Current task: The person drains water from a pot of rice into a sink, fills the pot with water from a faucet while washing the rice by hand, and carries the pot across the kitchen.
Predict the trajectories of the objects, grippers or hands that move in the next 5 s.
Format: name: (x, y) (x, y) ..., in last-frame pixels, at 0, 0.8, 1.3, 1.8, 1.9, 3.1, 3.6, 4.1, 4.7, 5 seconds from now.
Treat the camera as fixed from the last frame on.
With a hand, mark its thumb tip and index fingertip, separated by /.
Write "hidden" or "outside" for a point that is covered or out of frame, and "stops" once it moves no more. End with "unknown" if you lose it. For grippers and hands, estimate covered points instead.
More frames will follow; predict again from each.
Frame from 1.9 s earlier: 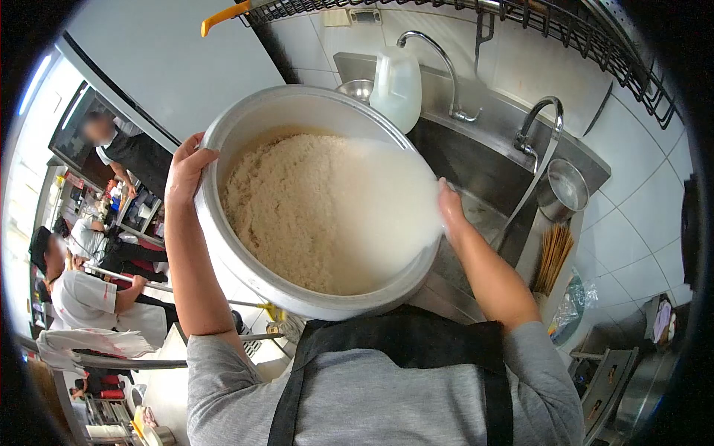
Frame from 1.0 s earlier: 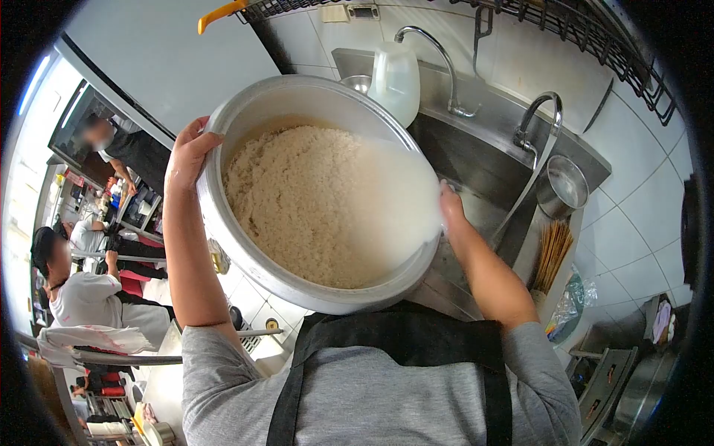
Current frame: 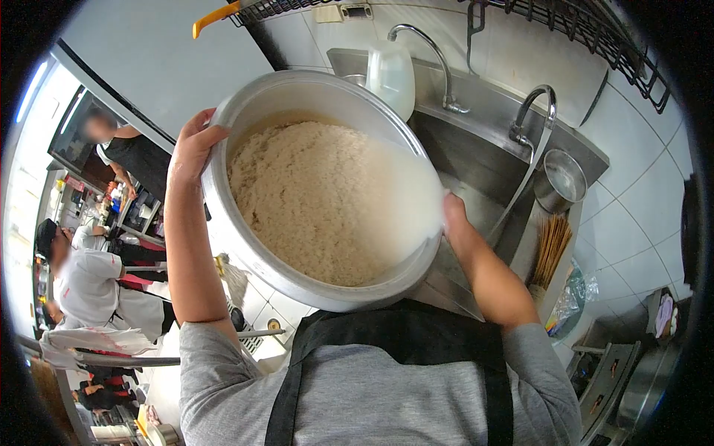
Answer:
large metal pot of rice: (322, 190) (324, 189) (327, 187) (328, 186) (329, 185) (333, 188) (455, 219) (488, 225) (484, 227) (487, 221)
left hand: (224, 128)/(225, 111) (228, 123)/(228, 105) (234, 119)/(234, 102) (238, 118)/(236, 97) (239, 117)/(237, 97) (233, 126)/(231, 106) (358, 164)/(356, 151) (404, 183)/(401, 162) (403, 173)/(386, 147) (425, 168)/(411, 127)
right hand: (441, 189)/(429, 191) (437, 191)/(426, 192) (441, 195)/(428, 196) (442, 197)/(430, 197) (444, 197)/(430, 197) (453, 195)/(440, 194) (586, 219)/(567, 217) (582, 211)/(595, 206) (549, 162)/(564, 158) (546, 163)/(566, 154)

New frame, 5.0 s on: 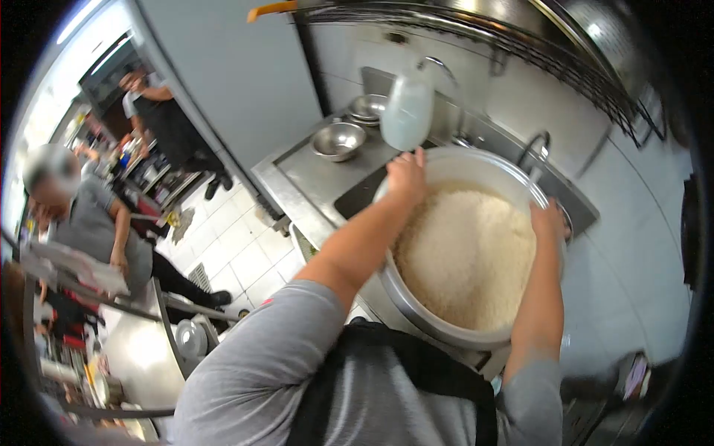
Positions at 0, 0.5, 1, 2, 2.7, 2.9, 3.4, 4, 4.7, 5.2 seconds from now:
left hand: (422, 187)/(417, 148) (423, 185)/(415, 152) (424, 177)/(418, 151) (437, 180)/(425, 152) stops

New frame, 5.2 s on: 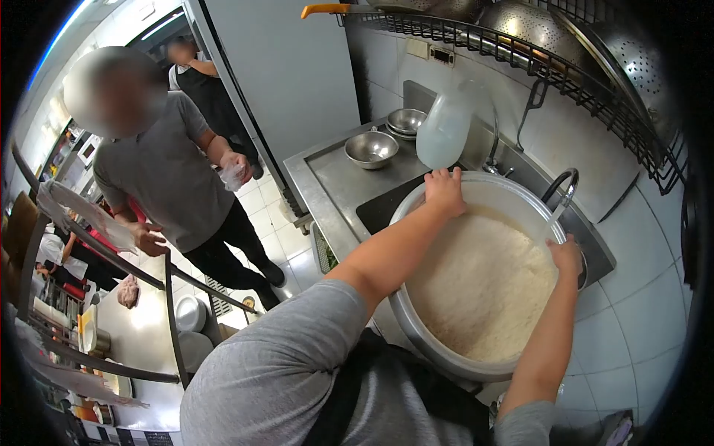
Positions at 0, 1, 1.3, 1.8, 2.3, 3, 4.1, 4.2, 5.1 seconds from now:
left hand: (464, 206)/(455, 169) (465, 203)/(457, 170) (465, 203)/(456, 173) (481, 201)/(476, 168) (482, 200)/(476, 169) (482, 201)/(477, 170) (481, 166)/(468, 132) (456, 131)/(437, 104) (465, 177)/(459, 152)

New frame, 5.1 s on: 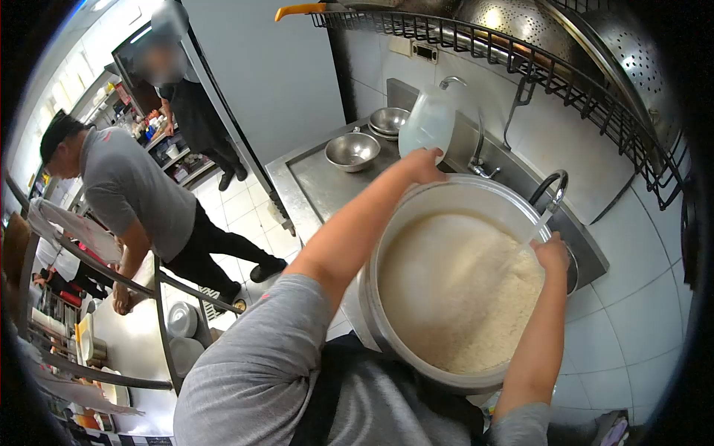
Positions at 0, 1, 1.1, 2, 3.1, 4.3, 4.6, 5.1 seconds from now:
left hand: (445, 180)/(440, 153) (245, 190)/(284, 169) (243, 195)/(282, 174) (265, 176)/(268, 174) (377, 146)/(378, 147) (300, 159)/(308, 159) (436, 179)/(426, 173) (446, 186)/(431, 177)

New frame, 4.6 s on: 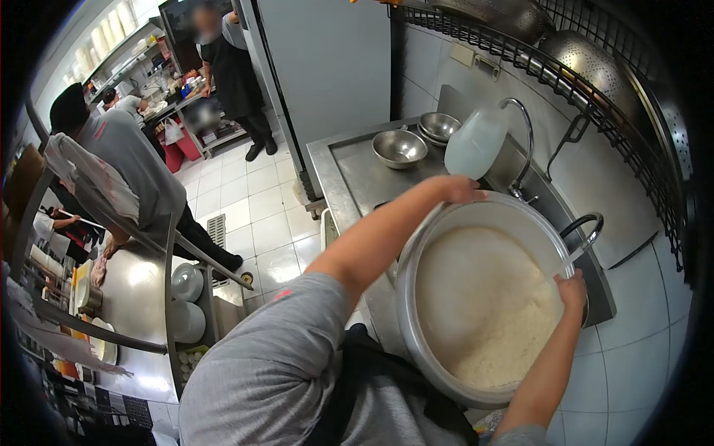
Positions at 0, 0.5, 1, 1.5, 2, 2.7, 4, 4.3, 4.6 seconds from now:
large metal pot of rice: (485, 298) (488, 297) (486, 299) (480, 297) (487, 297) (487, 300) (485, 272) (480, 265) (472, 265)
left hand: (487, 196)/(475, 188) (493, 204)/(479, 192) (521, 252)/(524, 242) (573, 273)/(564, 279) (469, 239)/(497, 222) (452, 225)/(451, 196) (443, 219)/(457, 198) (443, 223)/(455, 200) (439, 219)/(446, 197)
right hand: (557, 278)/(576, 274) (558, 276)/(575, 275) (559, 277)/(578, 275) (566, 272)/(570, 274) (557, 274)/(576, 272) (566, 240)/(558, 240) (508, 252)/(515, 262) (528, 312)/(536, 315) (488, 318)/(481, 339)

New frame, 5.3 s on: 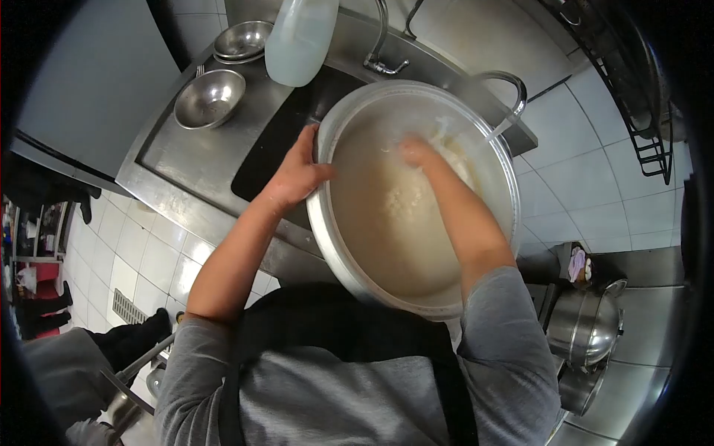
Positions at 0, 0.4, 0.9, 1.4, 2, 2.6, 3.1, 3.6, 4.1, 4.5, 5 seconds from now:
large metal pot of rice: (414, 200) (412, 205) (411, 200) (412, 202) (415, 204) (418, 206) (420, 202) (428, 207) stops
left hand: (335, 171)/(323, 126) (332, 172)/(323, 128) (332, 173)/(322, 127) (333, 170)/(320, 130) (334, 173)/(323, 130) (334, 173)/(325, 129) (329, 174)/(319, 131) (339, 182)/(333, 137) (337, 186)/(327, 138) stops
right hand: (396, 162)/(400, 149) (433, 260)/(428, 236) (353, 209)/(357, 200) (443, 204)/(440, 214) (423, 158)/(407, 152) (401, 212)/(401, 180) (370, 258)/(369, 235) (440, 170)/(450, 167) (395, 228)/(381, 240) (406, 148)/(404, 149) (390, 196)/(383, 171)

